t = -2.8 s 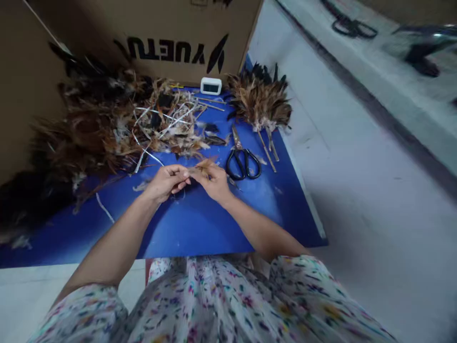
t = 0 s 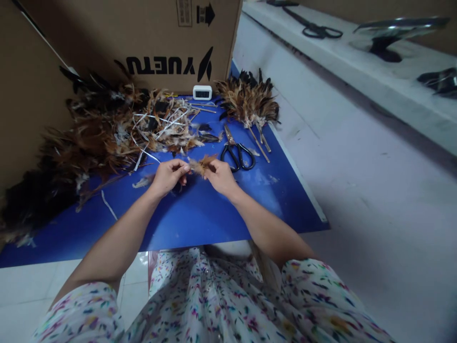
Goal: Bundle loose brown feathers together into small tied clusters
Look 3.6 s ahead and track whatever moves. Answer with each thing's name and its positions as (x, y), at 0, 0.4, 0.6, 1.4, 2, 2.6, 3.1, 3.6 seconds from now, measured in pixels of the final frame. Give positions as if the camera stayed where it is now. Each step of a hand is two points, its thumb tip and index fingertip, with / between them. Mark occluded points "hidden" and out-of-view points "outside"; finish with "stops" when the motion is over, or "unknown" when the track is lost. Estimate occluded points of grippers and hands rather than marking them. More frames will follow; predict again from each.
brown feather cluster on white stem: (200, 167) (200, 168) (201, 169) (196, 160) (186, 151) hidden hidden (184, 146)
small wad of white thread: hidden hidden hidden hidden hidden hidden (113, 126) (169, 102)
left hand: (194, 167)/(189, 172) (195, 169)/(188, 173) (195, 170)/(189, 174) (189, 161)/(184, 167) (185, 158)/(181, 164) unknown
right hand: (199, 169)/(198, 168) (198, 169)/(195, 171) (199, 170)/(197, 171) (202, 159)/(199, 166) (198, 155)/(190, 154) (124, 145)/(111, 143) (114, 125)/(112, 125) (165, 111)/(169, 104)

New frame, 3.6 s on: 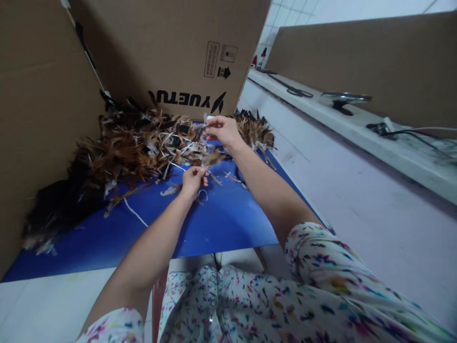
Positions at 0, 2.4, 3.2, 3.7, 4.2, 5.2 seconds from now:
brown feather cluster on white stem: (211, 159) (206, 158) (183, 147) (201, 150) (204, 152) (210, 154)
small wad of white thread: (207, 124) (225, 180) (244, 163) (252, 165) hidden hidden
slender brown feather: hidden hidden (234, 177) (234, 177) (234, 177) (238, 165)
left hand: (206, 167)/(205, 172) (196, 162)/(194, 165) (177, 153)/(177, 156) (199, 156)/(189, 161) (203, 157)/(196, 164) (208, 162)/(201, 167)
right hand: (202, 130)/(207, 125) (221, 175)/(216, 177) (239, 159)/(238, 157) (253, 159)/(248, 158) (244, 170)/(240, 172) (238, 167)/(238, 169)

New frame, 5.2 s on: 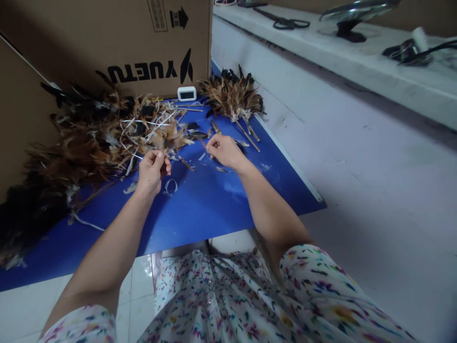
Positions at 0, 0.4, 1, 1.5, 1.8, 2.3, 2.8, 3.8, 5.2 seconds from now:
brown feather cluster on white stem: (167, 140) (169, 143) (193, 166) (194, 169) (194, 170) (192, 170) (193, 170) (167, 141) (196, 172)
slender brown feather: (206, 146) (203, 130) (209, 141) hidden hidden hidden hidden hidden hidden
thin gray-brown feather: (220, 170) (220, 170) (220, 170) hidden hidden hidden hidden (222, 170) (202, 162)
left hand: (166, 149)/(161, 157) (172, 153)/(166, 160) (179, 163)/(179, 166) (179, 166)/(180, 164) (180, 167)/(180, 165) (181, 166)/(180, 165) (181, 167)/(180, 166) (167, 149)/(161, 157) (193, 172)/(187, 177)
right hand: (207, 148)/(207, 150) (199, 144)/(202, 139) (201, 135)/(205, 136) (181, 159)/(186, 159) (181, 161)/(186, 160) (184, 160)/(186, 161) (182, 161)/(186, 163) (226, 169)/(225, 173) (199, 155)/(203, 151)

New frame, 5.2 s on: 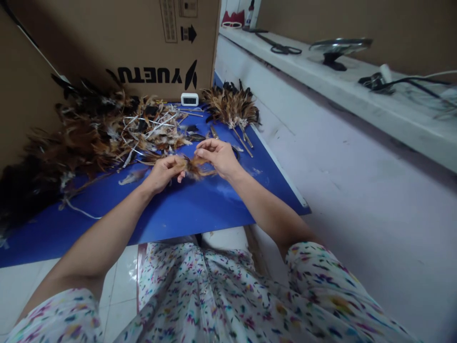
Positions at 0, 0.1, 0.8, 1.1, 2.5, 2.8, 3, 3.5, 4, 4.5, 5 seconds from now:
brown feather cluster on white stem: (191, 168) (196, 170) (199, 173) (201, 174) (183, 145) (160, 133) (156, 132) (163, 137) (178, 142) (183, 147) (183, 147)
narrow brown feather: (184, 161) (184, 161) (184, 161) (184, 161) (184, 161) (184, 163) (177, 157) (176, 156) (179, 155) hidden hidden
left hand: (189, 166)/(183, 172) (190, 168)/(184, 173) (186, 166)/(186, 169) (188, 168)/(187, 169) (171, 151)/(171, 154) (158, 142)/(154, 147) (158, 142)/(154, 148) (161, 146)/(158, 151) (170, 152)/(169, 156) (175, 156)/(175, 160) (176, 157)/(177, 161)
right hand: (196, 151)/(199, 149) (195, 156)/(198, 152) (193, 161)/(198, 154) (193, 161)/(198, 155) (201, 151)/(202, 152) (190, 165)/(187, 166) (182, 160)/(181, 161) (183, 158)/(183, 160) (186, 156)/(183, 159) stops

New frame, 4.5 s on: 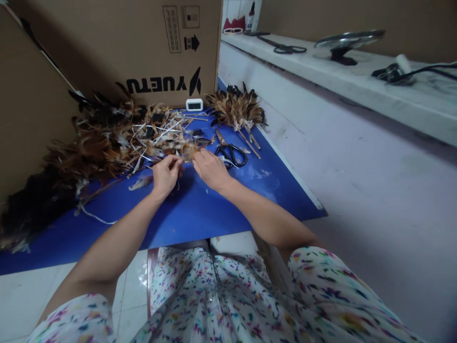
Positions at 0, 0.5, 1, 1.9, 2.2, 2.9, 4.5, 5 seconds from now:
brown feather cluster on white stem: (190, 152) (189, 151) (189, 151) (178, 143) (170, 139) (140, 129) (202, 169) (200, 162)
left hand: (182, 161)/(182, 164) (183, 162)/(184, 165) (183, 161)/(183, 165) (180, 155)/(171, 159) (173, 150)/(164, 156) (151, 141)/(147, 149) (197, 171)/(192, 175) (192, 166)/(188, 168)
right hand: (195, 159)/(194, 161) (193, 161)/(192, 162) (190, 161)/(189, 162) (229, 154)/(228, 155) (221, 157)/(223, 158) (192, 179)/(190, 177) (186, 158)/(191, 161) unknown

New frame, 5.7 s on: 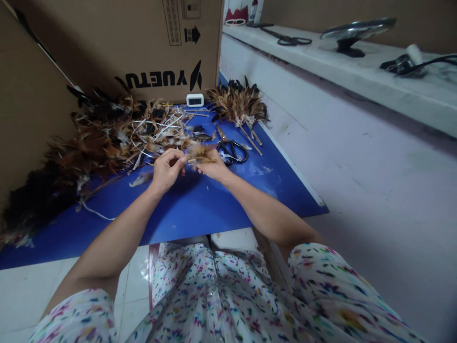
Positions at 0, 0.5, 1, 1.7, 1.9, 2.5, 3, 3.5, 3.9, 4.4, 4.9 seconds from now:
brown feather cluster on white stem: (198, 154) (188, 147) (190, 148) (202, 160) (200, 157) (194, 145) (197, 142) stops
left hand: (189, 158)/(186, 164) (182, 153)/(178, 159) (179, 155)/(179, 161) (185, 159)/(185, 163) (184, 157)/(183, 161) (180, 155)/(181, 159) (188, 158)/(186, 161) (192, 161)/(186, 156) (184, 160)/(186, 161) (187, 151)/(191, 165) (191, 162)/(188, 164)
right hand: (185, 160)/(190, 163) (188, 162)/(191, 166) (189, 160)/(188, 164) (187, 152)/(190, 153) (187, 157)/(190, 158) (184, 158)/(186, 161) (190, 156)/(192, 157) (190, 159)/(194, 159) stops

